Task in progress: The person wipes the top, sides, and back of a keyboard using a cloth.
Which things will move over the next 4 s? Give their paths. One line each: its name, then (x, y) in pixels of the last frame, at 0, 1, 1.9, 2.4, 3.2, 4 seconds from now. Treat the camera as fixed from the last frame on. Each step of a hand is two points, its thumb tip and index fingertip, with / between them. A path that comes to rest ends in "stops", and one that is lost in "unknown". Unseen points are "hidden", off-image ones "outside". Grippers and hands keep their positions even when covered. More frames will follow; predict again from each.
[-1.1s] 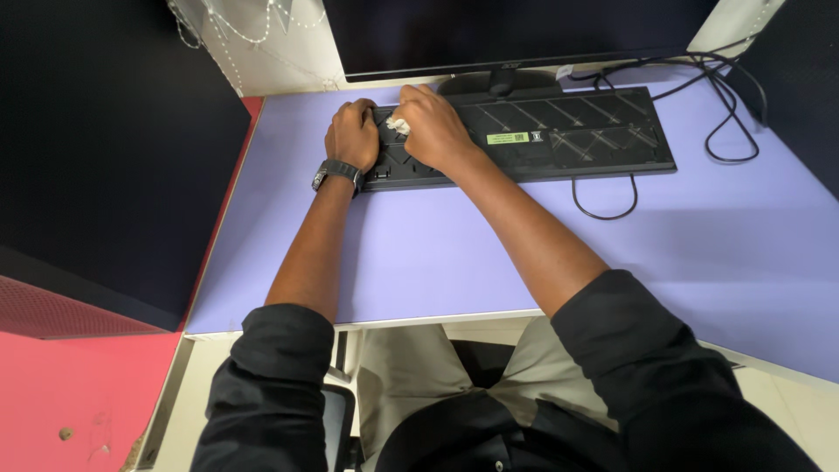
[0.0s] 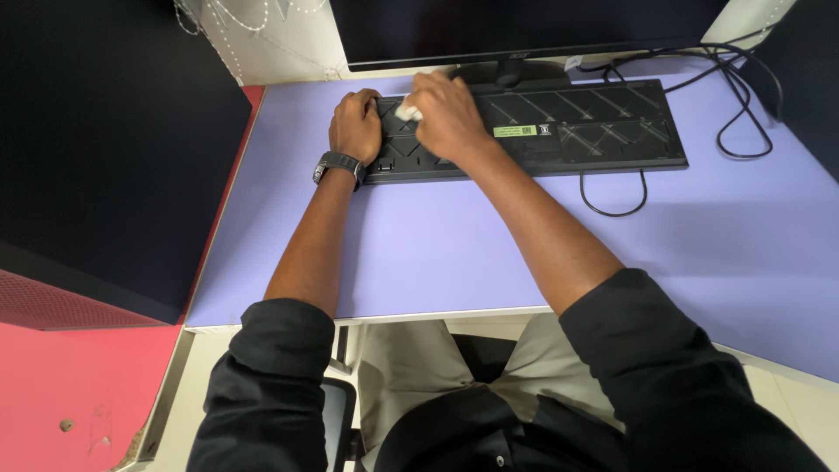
crumpled white cloth: (408, 111) (383, 127) (382, 120) (381, 135) (390, 127) (382, 108)
right hand: (431, 121)/(410, 115) (394, 134)/(374, 118) (402, 125)/(384, 119) (394, 136)/(380, 137) (416, 131)/(406, 130) (401, 117)/(379, 101)

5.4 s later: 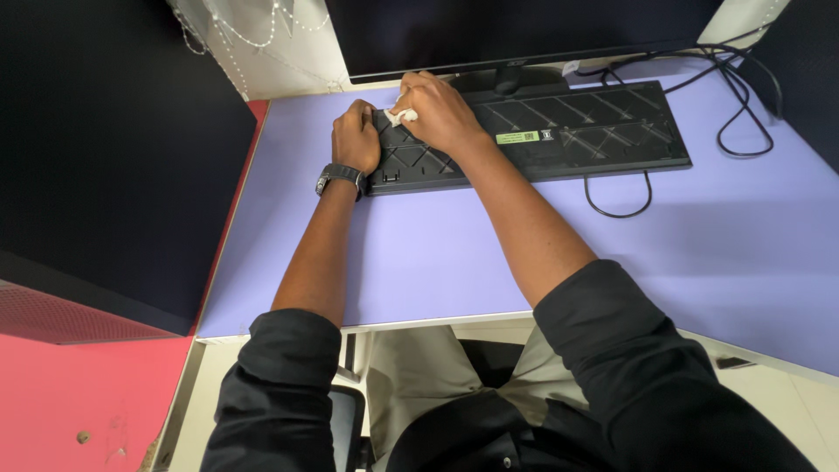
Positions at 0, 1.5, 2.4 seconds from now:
crumpled white cloth: (401, 117) (436, 130) (436, 138)
left hand: (365, 109)/(373, 113) (411, 115)/(403, 105) (411, 118)/(402, 111)
right hand: (404, 121)/(390, 110) (437, 135)/(426, 126) (456, 134)/(453, 130)

